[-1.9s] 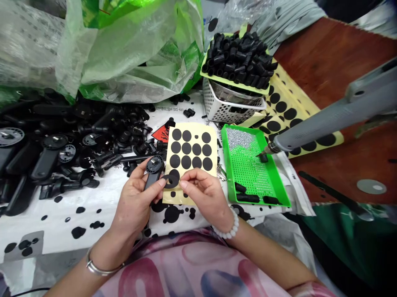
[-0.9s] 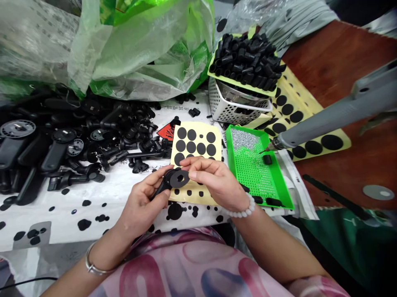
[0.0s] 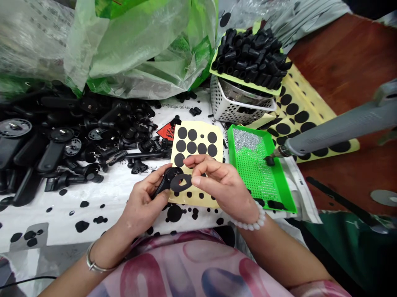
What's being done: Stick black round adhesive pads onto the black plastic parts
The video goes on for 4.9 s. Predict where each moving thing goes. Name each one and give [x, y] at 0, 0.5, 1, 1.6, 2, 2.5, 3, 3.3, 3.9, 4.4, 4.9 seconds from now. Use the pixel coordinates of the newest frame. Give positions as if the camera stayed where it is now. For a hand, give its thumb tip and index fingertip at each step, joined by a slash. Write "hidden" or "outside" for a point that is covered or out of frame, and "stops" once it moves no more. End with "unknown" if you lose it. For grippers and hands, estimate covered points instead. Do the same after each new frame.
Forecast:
black plastic crank handle: [166, 181] [166, 188] [165, 187] [168, 183] [169, 182] [169, 183] [166, 187] [165, 193] [155, 206] [124, 201] [98, 196]
black round adhesive pad: [181, 182] [177, 181] [176, 181] [176, 180] [176, 179] [175, 180] [174, 182] [171, 189] [160, 198] hidden hidden
left hand: [176, 187]/[174, 165] [176, 193]/[178, 167] [175, 187]/[177, 168] [173, 183]/[175, 168] [175, 182]/[174, 168] [172, 186]/[171, 169] [171, 190]/[170, 171] [169, 193]/[173, 177] [158, 189]/[166, 187] [146, 190]/[143, 174] [176, 195]/[175, 173]
right hand: [191, 179]/[194, 185] [186, 178]/[188, 182] [185, 177]/[186, 183] [184, 176]/[185, 182] [186, 175]/[186, 179] [186, 177]/[185, 182] [186, 179]/[186, 180] [169, 185]/[178, 183] [171, 207]/[166, 197] [181, 174]/[178, 170] [180, 172]/[179, 173]

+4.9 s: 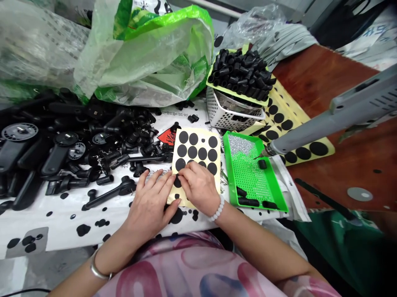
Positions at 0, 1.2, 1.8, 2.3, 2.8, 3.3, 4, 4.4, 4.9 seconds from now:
black plastic crank handle: [58, 154] [58, 154] [66, 152] [150, 185] [153, 191] stops
black round adhesive pad: [177, 181] [191, 188] [191, 186] [161, 185] [162, 184] stops
left hand: [177, 196]/[175, 176] [102, 165]/[96, 151] [78, 150]/[75, 139] [160, 189]/[160, 168] [164, 195]/[164, 169] [164, 190]/[165, 170] [163, 185]/[163, 170] [164, 187]/[163, 171] [163, 190]/[162, 172]
right hand: [181, 174]/[179, 176] [201, 192]/[200, 197] [198, 185]/[198, 190] [172, 178]/[180, 182] [171, 178]/[173, 180] [171, 180]/[177, 185] [172, 178]/[175, 185] [174, 179]/[176, 184] [177, 179]/[178, 177]

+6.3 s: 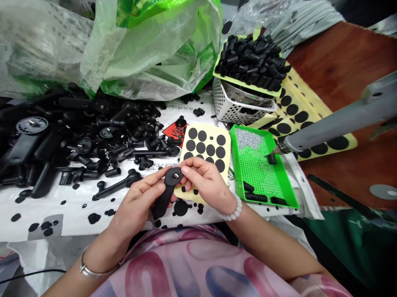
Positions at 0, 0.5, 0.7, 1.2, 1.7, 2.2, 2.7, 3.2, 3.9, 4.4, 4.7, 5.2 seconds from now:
black plastic crank handle: [166, 193] [166, 189] [167, 189] [169, 189] [165, 192] [171, 190] [178, 165] [169, 170] [171, 174] stops
black round adhesive pad: [174, 176] [173, 172] [173, 172] [174, 173] [172, 177] [177, 185] [187, 177] [175, 183] [175, 186] stops
left hand: [169, 181]/[172, 168] [171, 183]/[172, 165] [171, 184]/[171, 165] [172, 184]/[171, 164] [172, 184]/[174, 169] [174, 186]/[171, 161] [169, 184]/[160, 156] [174, 187]/[168, 157] [177, 196]/[174, 164] [177, 196]/[174, 163] [175, 196]/[175, 163] [174, 197]/[176, 165]
right hand: [181, 167]/[178, 169] [181, 164]/[178, 165] [181, 166]/[179, 165] [178, 178]/[178, 164] [177, 186]/[172, 165] [178, 195]/[168, 176] [175, 183]/[191, 170] [190, 187]/[183, 173] [188, 186]/[178, 185] [189, 188]/[179, 186] [187, 187]/[178, 183] [184, 185]/[179, 187]

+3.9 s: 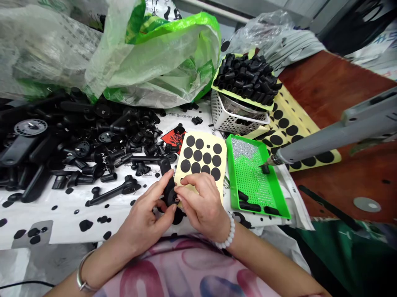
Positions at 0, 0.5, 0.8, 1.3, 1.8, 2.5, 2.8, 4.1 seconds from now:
right hand: [184, 194]/[175, 192] [186, 196]/[176, 194] [184, 195]/[174, 191] [180, 193]/[175, 195] [181, 196]/[170, 190] [181, 191]/[178, 197] [179, 186]/[179, 193] [166, 189]/[176, 188]

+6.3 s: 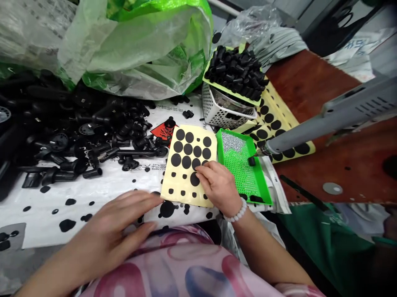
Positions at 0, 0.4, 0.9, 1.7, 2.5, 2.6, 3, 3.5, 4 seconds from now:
black round adhesive pad: [195, 179] [195, 179] [195, 179] [194, 181] [198, 178] [194, 178] [200, 179] [191, 183] [193, 167]
left hand: [144, 227]/[155, 204] [183, 193]/[189, 176] [184, 191]/[189, 175] [184, 191]/[188, 175] [141, 155]/[142, 143] [146, 155]/[147, 142] [64, 126]/[60, 112] [69, 103]/[75, 94] [99, 110]/[88, 89]
right hand: [198, 173]/[194, 171] [198, 177]/[193, 177] [197, 172]/[196, 171] [198, 182]/[196, 186] [205, 186]/[202, 187] [202, 186]/[199, 187] [207, 189]/[205, 188] [198, 192]/[197, 191] [199, 172]/[196, 178]

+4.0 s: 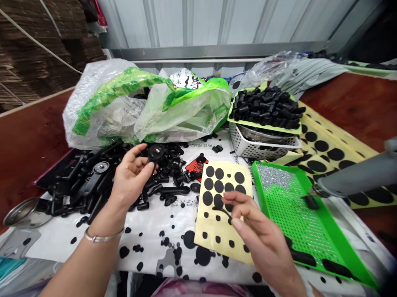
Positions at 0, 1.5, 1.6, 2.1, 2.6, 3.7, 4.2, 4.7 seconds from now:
black plastic crank handle: [153, 155] [192, 216] [193, 217] [193, 218] [194, 219] [188, 208] [188, 207] [194, 205]
black round adhesive pad: [226, 212] [211, 215] [211, 215] [209, 214] [208, 215] [203, 218] [203, 216] [212, 207]
left hand: [154, 161]/[149, 147] [203, 222]/[199, 196] [204, 223]/[201, 197] [204, 224]/[204, 198] [203, 223]/[201, 200] [200, 214]/[191, 188] [200, 212]/[191, 186] [200, 211]/[194, 190]
right hand: [233, 217]/[231, 223] [217, 212]/[214, 212] [217, 212]/[213, 211] [214, 211]/[207, 210] [213, 212]/[212, 214] [207, 219]/[205, 217] [210, 213]/[207, 214] [220, 206]/[221, 210]

